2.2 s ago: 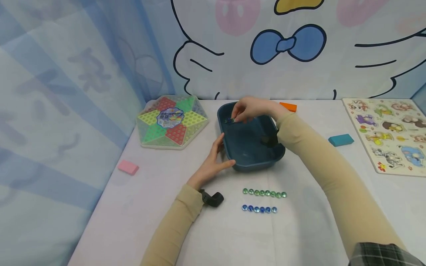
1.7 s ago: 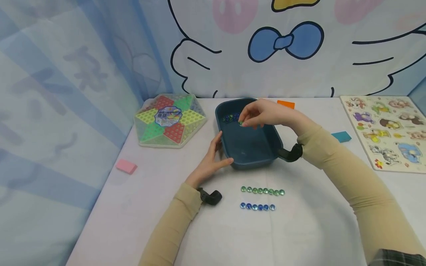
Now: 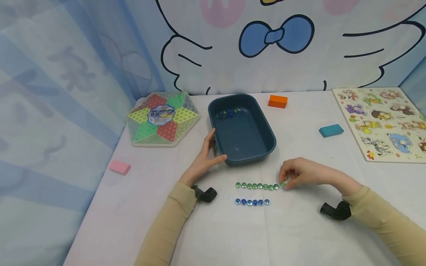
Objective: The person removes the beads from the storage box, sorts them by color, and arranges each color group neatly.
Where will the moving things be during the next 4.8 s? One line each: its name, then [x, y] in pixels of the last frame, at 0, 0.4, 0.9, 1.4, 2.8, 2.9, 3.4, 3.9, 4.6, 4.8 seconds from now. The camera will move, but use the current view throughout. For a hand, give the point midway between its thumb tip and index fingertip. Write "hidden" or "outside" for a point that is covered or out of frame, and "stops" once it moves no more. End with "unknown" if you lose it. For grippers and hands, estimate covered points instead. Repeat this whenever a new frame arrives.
right hand: [283, 185] [282, 186] [282, 186] [278, 178] [228, 112] [230, 113] [233, 115] [233, 119] [223, 130] [223, 130]

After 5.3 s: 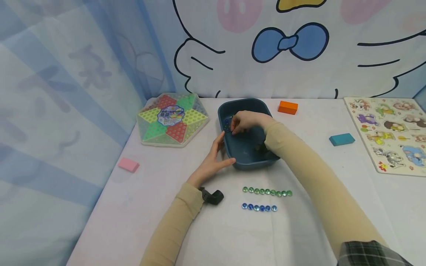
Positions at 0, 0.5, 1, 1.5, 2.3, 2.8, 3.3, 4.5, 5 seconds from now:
dark blue glass bead: [232, 133] [240, 128] [264, 149] [281, 183] [282, 208] stops
right hand: [234, 132] [242, 128] [266, 151] [281, 184] [283, 209] [282, 207] [274, 188] [233, 121] [230, 127]

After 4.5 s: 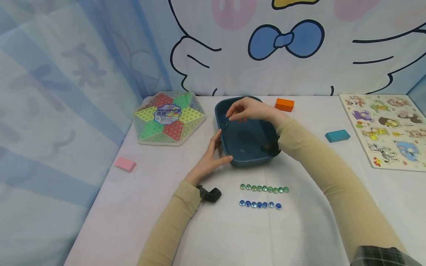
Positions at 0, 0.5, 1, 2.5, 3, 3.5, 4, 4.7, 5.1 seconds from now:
blue glass bead: hidden hidden hidden [238, 115] [257, 121] [279, 146] [287, 184] [286, 205] [285, 205]
right hand: [230, 119] [227, 125] [227, 127] [241, 116] [259, 122] [280, 147] [288, 184] [287, 206] [286, 206]

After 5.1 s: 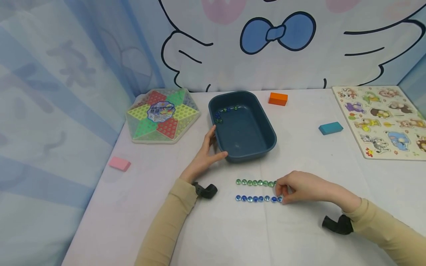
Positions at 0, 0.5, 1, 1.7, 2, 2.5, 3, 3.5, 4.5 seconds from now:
right hand: [281, 199] [282, 195] [264, 152] [230, 114] [227, 115] [226, 119] [223, 121] [222, 121] [222, 126]

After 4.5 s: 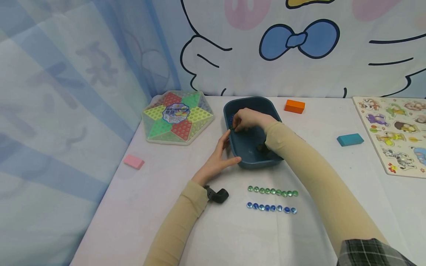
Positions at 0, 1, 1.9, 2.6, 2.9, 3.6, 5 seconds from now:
green glass bead: hidden [239, 125] [275, 132] [305, 175] [306, 189] [304, 195] [304, 195]
right hand: [236, 130] [241, 125] [276, 132] [305, 175] [306, 187] [305, 194] [257, 124]

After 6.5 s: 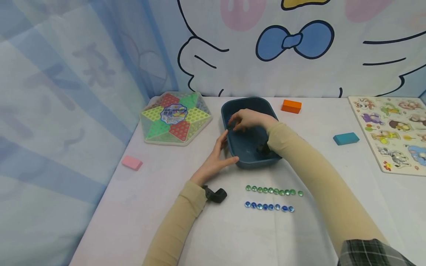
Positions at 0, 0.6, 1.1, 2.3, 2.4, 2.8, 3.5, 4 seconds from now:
green glass bead: [232, 128] [233, 130] [235, 132] [243, 128] [247, 130] [267, 139] [300, 169] [310, 191]
right hand: [232, 127] [235, 129] [237, 132] [245, 129] [248, 130] [267, 140] [299, 169] [309, 190]

